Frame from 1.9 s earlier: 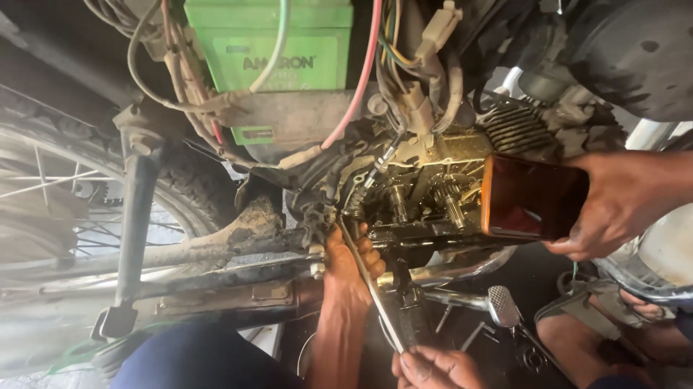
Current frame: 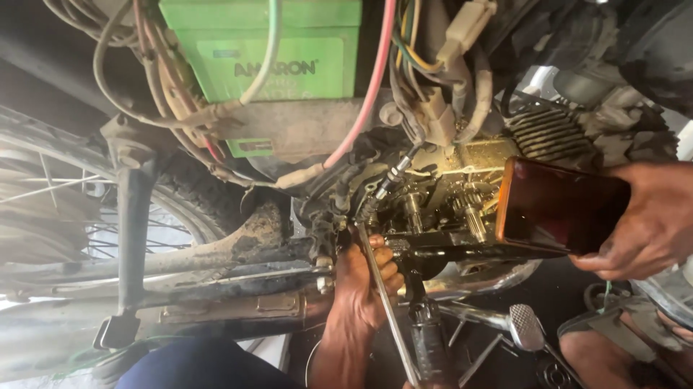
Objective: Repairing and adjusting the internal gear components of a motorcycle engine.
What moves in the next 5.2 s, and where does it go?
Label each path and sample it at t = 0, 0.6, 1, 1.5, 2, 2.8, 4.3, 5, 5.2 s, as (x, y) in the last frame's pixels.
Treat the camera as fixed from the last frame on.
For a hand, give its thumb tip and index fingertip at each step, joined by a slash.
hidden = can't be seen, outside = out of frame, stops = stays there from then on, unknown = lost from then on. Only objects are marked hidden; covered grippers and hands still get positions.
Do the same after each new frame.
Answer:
long steel screwdriver: hidden (392, 310) (408, 301) (395, 308) (382, 303) (392, 284) (415, 349) (398, 309) (407, 309)
left hand: (368, 236)/(374, 244) (366, 236)/(370, 251) (354, 230)/(365, 250) (358, 235)/(368, 245) (354, 235)/(368, 251) (350, 232)/(362, 251) (353, 237)/(366, 256) (349, 229)/(362, 255) (346, 230)/(363, 254)

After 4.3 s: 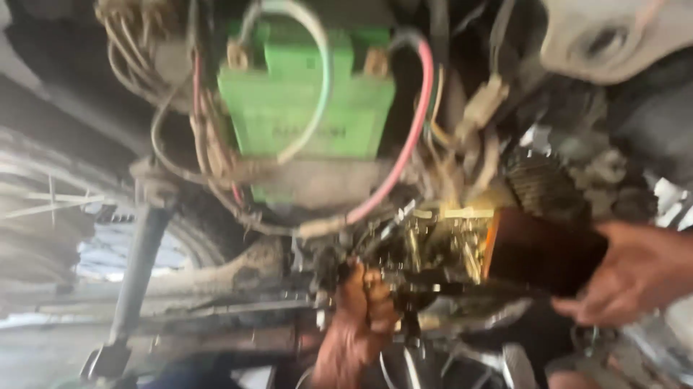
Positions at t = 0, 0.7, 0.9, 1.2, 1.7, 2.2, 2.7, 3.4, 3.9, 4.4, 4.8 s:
long steel screwdriver: (413, 370) (395, 328) (404, 329) (413, 335) (399, 330) (398, 336) (395, 344) (439, 355) (446, 349) (433, 353) (450, 355)
left hand: (353, 253)/(366, 274) (349, 246)/(362, 272) (347, 247)/(363, 272) (335, 256)/(362, 277) (331, 255)/(363, 280) (336, 256)/(370, 274) (340, 253)/(370, 283) (349, 257)/(401, 268) (350, 256)/(402, 270) (348, 252)/(400, 271) (345, 255)/(393, 270)
right hand: (573, 223)/(528, 267) (550, 225)/(547, 286) (551, 226)/(543, 289) (544, 231)/(536, 281) (552, 228)/(537, 282) (553, 229)/(531, 267) (533, 224)/(523, 282) (551, 236)/(540, 284) (559, 232)/(546, 287) (569, 218)/(542, 263) (567, 214)/(539, 263)

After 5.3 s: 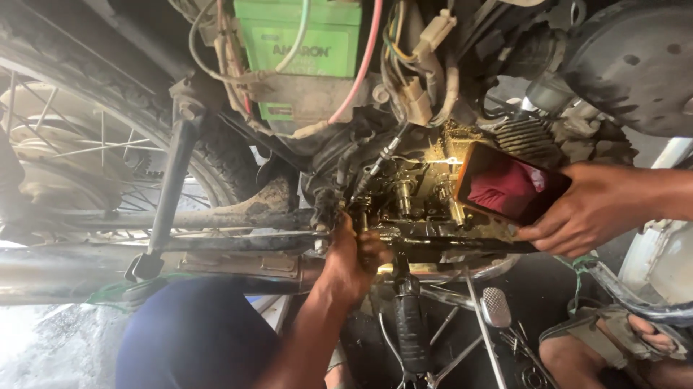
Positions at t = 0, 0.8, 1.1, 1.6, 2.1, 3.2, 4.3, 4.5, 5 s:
long steel screwdriver: (485, 333) hidden hidden hidden hidden hidden hidden outside (451, 375)
left hand: (340, 213)/(367, 227) (350, 212)/(374, 215) (353, 211)/(370, 214) (354, 206)/(374, 210) (358, 205)/(377, 213) (362, 209)/(371, 214) (362, 210)/(376, 219) (362, 216)/(371, 218) (362, 216)/(374, 227)
right hand: (551, 179)/(521, 226) (543, 185)/(532, 237) (551, 177)/(528, 230) (560, 172)/(534, 230) (545, 180)/(527, 224) (540, 186)/(525, 234) (548, 180)/(526, 227) (549, 181)/(528, 229) (536, 185)/(517, 227)

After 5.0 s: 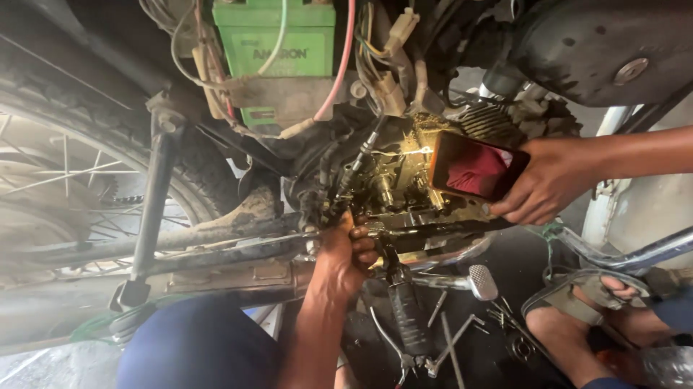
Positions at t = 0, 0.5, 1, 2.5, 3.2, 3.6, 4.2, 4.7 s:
long steel screwdriver: (452, 351) (446, 346) (446, 371) (433, 372) hidden hidden hidden (468, 353)
left hand: (344, 213)/(357, 222) (345, 215)/(359, 226) (355, 218)/(360, 234) (356, 207)/(369, 226) (367, 225)/(364, 233) (339, 214)/(353, 223) (365, 235)/(364, 238) (340, 212)/(354, 224)
right hand: (501, 159)/(490, 201) (503, 158)/(495, 192) (507, 154)/(493, 192) (521, 151)/(517, 201) (505, 163)/(494, 205) (510, 147)/(492, 191) (513, 151)/(496, 194) (512, 153)/(500, 197)

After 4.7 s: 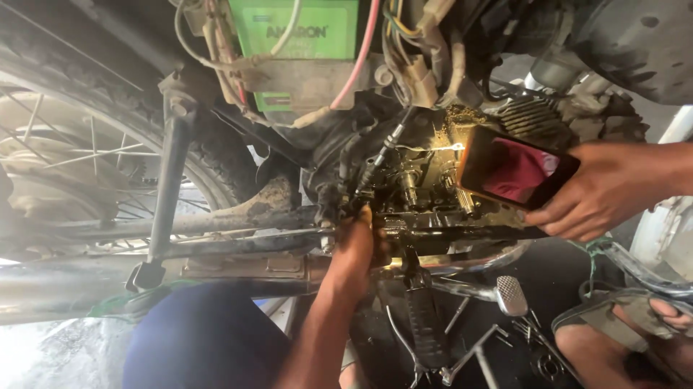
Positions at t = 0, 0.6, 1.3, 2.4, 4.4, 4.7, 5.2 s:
long steel screwdriver: (486, 370) (436, 303) (428, 309) (448, 309) (438, 331) (400, 286) outside
kick-starter shaft assembly: (362, 206) (369, 202) (371, 205) (369, 208) (349, 195) (389, 213) (447, 239)
left hand: (364, 207)/(377, 221) (363, 201)/(378, 219) (377, 201)/(384, 227) (373, 216)/(386, 232) (425, 233)/(426, 235) (489, 259)/(495, 258) (451, 241)/(451, 254)
right hand: (560, 161)/(540, 207) (543, 175)/(539, 234) (550, 173)/(546, 241) (547, 171)/(534, 227) outside outside (674, 229)/(648, 286)

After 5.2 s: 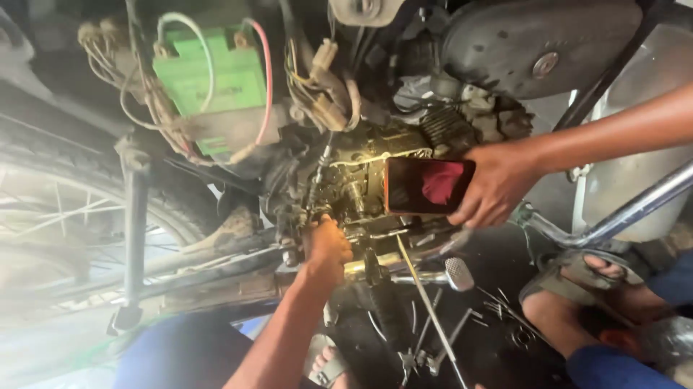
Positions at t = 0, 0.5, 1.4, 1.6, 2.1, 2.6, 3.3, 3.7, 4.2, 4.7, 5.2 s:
long steel screwdriver: (433, 316) (358, 299) (321, 296) (320, 296) (319, 301) (356, 289) (310, 350) stops
kick-starter shaft assembly: (319, 217) (248, 209) (246, 220) (248, 218) (250, 219) (246, 217) (256, 224) (260, 222) (259, 219) (241, 219) (240, 222)
left hand: (324, 219)/(325, 230) (247, 223)/(260, 233) (254, 233)/(267, 242) (253, 231)/(263, 244) (267, 244)/(273, 246) (250, 218)/(259, 234) (242, 212)/(261, 216) (246, 213)/(259, 216) (259, 218)/(272, 222) (244, 234)/(245, 220) (246, 230)/(246, 219)
right hand: (448, 163)/(442, 208) (366, 155)/(366, 204) (388, 140)/(380, 189) (389, 143)/(387, 191) (370, 155)/(373, 206) (379, 158)/(385, 205) (368, 161)/(372, 207) (377, 165)/(378, 215) (250, 264)/(251, 243) (245, 216)/(251, 198) (245, 219)/(251, 200)

